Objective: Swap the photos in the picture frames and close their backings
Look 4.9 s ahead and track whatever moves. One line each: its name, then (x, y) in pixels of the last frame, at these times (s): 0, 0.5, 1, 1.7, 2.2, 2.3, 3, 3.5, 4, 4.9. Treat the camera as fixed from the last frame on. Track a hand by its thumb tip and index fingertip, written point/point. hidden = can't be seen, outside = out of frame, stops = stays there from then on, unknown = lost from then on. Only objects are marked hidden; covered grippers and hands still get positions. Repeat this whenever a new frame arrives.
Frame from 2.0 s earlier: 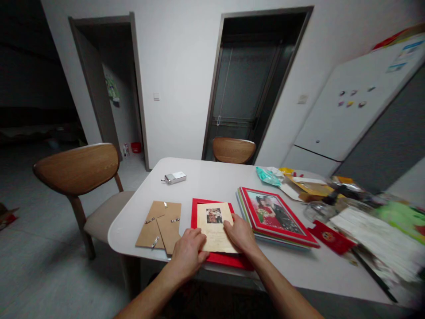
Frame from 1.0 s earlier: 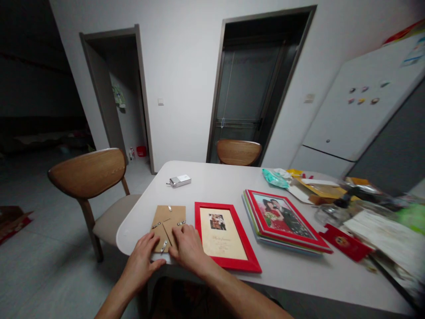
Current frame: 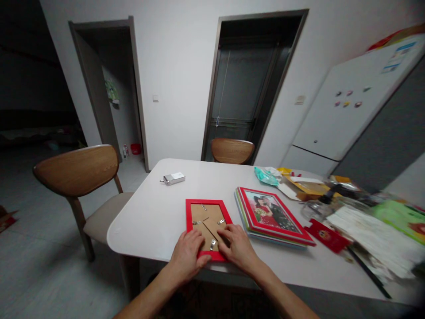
red picture frame (purple wedding photo): (210, 227) (210, 227) (211, 227) (212, 228) (210, 229) (210, 228) (211, 230) (218, 219) (289, 197) (286, 207)
purple wedding photo with cream paper insert: hidden hidden hidden hidden hidden hidden hidden hidden (288, 197) (285, 206)
left hand: (208, 258)/(207, 241) (207, 259)/(204, 249) (200, 261)/(202, 246) (200, 261)/(203, 248) (200, 262)/(203, 248) (200, 262)/(202, 250) (202, 270)/(202, 247) (211, 250)/(210, 246) (257, 210)/(243, 193) (267, 221)/(252, 207)
right hand: (221, 240)/(217, 233) (213, 254)/(206, 250) (224, 224)/(222, 227) (195, 224)/(194, 228) (194, 223)/(193, 224) (195, 221)/(195, 219) (206, 206)/(207, 207) (241, 217)/(236, 218) (267, 207)/(267, 198) (297, 221)/(287, 217)

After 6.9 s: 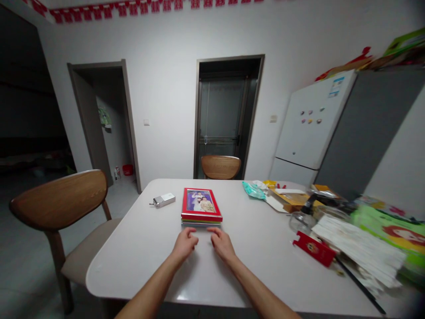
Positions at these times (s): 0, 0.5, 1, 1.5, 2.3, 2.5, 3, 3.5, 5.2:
red picture frame (purple wedding photo): (201, 203) (201, 203) (200, 202) (217, 229) (206, 260) (207, 262) (203, 261) (203, 261) (208, 264)
brown backing board with stand: hidden hidden hidden (207, 231) (202, 258) (202, 260) (197, 261) (196, 260) (194, 249)
left hand: (202, 235)/(198, 226) (186, 192)/(193, 214) (191, 212)/(194, 222) (211, 267)/(211, 243) (204, 291)/(208, 270) (186, 265)/(185, 245) (183, 264)/(184, 245) (181, 264)/(182, 245) unknown
right hand: (211, 231)/(206, 224) (209, 193)/(208, 211) (196, 220)/(195, 213) (222, 222)/(215, 214) (224, 257)/(220, 244) (221, 254)/(217, 249) (205, 249)/(202, 244) (194, 241)/(195, 243) (204, 255)/(199, 242)

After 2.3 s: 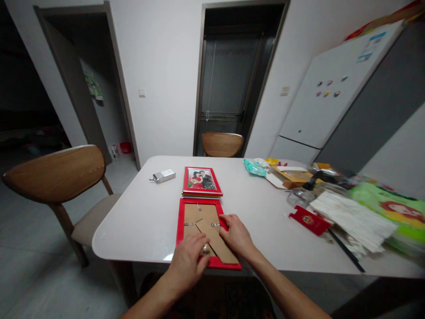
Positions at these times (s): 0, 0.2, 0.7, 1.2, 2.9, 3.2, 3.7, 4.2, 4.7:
red picture frame (purple wedding photo): (206, 230) (207, 232) (204, 231) (203, 231) (209, 234) (209, 234) (212, 230) (216, 228) (217, 232)
brown backing board with stand: (205, 229) (205, 231) (200, 232) (199, 231) (198, 221) (179, 220) (162, 226) (153, 230) (153, 230)
purple wedding photo with cream paper insert: hidden hidden hidden hidden hidden (211, 229) (211, 229) (210, 220) (183, 227)
left hand: (204, 256)/(209, 239) (187, 234)/(186, 218) (184, 233)/(185, 217) (182, 234)/(183, 217) unknown
right hand: (223, 227)/(219, 216) (220, 225)/(216, 221) (205, 221)/(202, 216) (195, 213)/(195, 215) (205, 227)/(200, 215) (214, 223)/(214, 213) (230, 223)/(230, 209) (227, 213)/(228, 195) (235, 224)/(233, 214)

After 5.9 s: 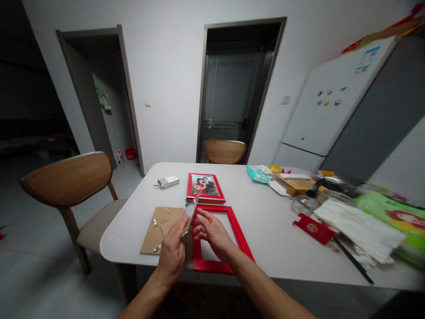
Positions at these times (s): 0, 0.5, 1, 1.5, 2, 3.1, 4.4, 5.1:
brown backing board with stand: (161, 229) (161, 229) (161, 229) (161, 229) (160, 232) (213, 234) stops
purple wedding photo with cream paper insert: (191, 211) (222, 228) (220, 233) (218, 236) (218, 236) hidden hidden hidden
left hand: (183, 238)/(190, 219) (199, 239)/(196, 221) (209, 268)/(209, 247) (188, 261)/(189, 239) (156, 263)/(156, 244) (216, 273)/(212, 252) (214, 273)/(210, 258) (212, 274)/(210, 258)
right hand: (196, 219)/(192, 214) (232, 223)/(225, 214) (231, 224)/(225, 219) (225, 228)/(228, 225) (171, 252)/(172, 236) (226, 251)/(221, 240) (222, 233)/(218, 231) (208, 225)/(204, 222)

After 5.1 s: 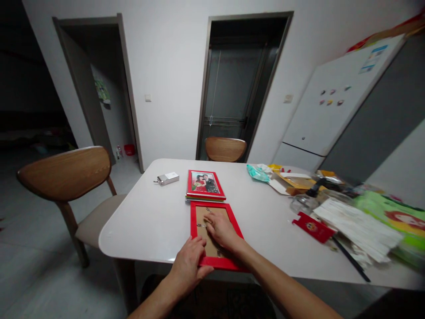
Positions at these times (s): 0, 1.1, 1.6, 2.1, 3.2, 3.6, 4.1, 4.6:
red picture frame (purple wedding photo): (216, 233) (225, 221) (263, 226) (264, 222) (263, 225) stops
brown backing board with stand: (214, 232) (225, 220) hidden hidden hidden hidden hidden hidden
red picture frame (couple in red and black): (205, 183) (205, 183) (205, 183) (205, 183) (219, 193) (212, 228) (207, 234) (206, 234)
left hand: (211, 269)/(208, 254) (225, 258)/(225, 248) (247, 242)/(233, 213) (247, 246)/(248, 234) (210, 209)/(207, 199) (206, 220)/(206, 211) (186, 236)/(181, 216) (186, 239)/(181, 218)
right hand: (207, 221)/(203, 219) (239, 224)/(231, 224) unknown

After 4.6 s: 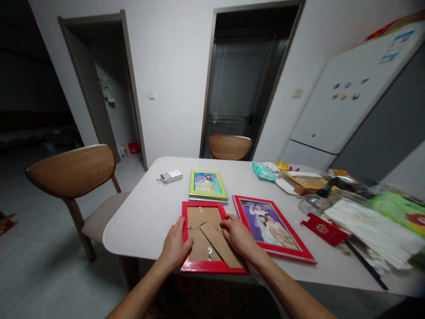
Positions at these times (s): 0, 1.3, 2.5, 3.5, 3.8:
right hand: (225, 229)/(219, 226) (224, 228)/(221, 231) (190, 227)/(189, 227) (193, 223)/(191, 225) (193, 222)/(191, 224)

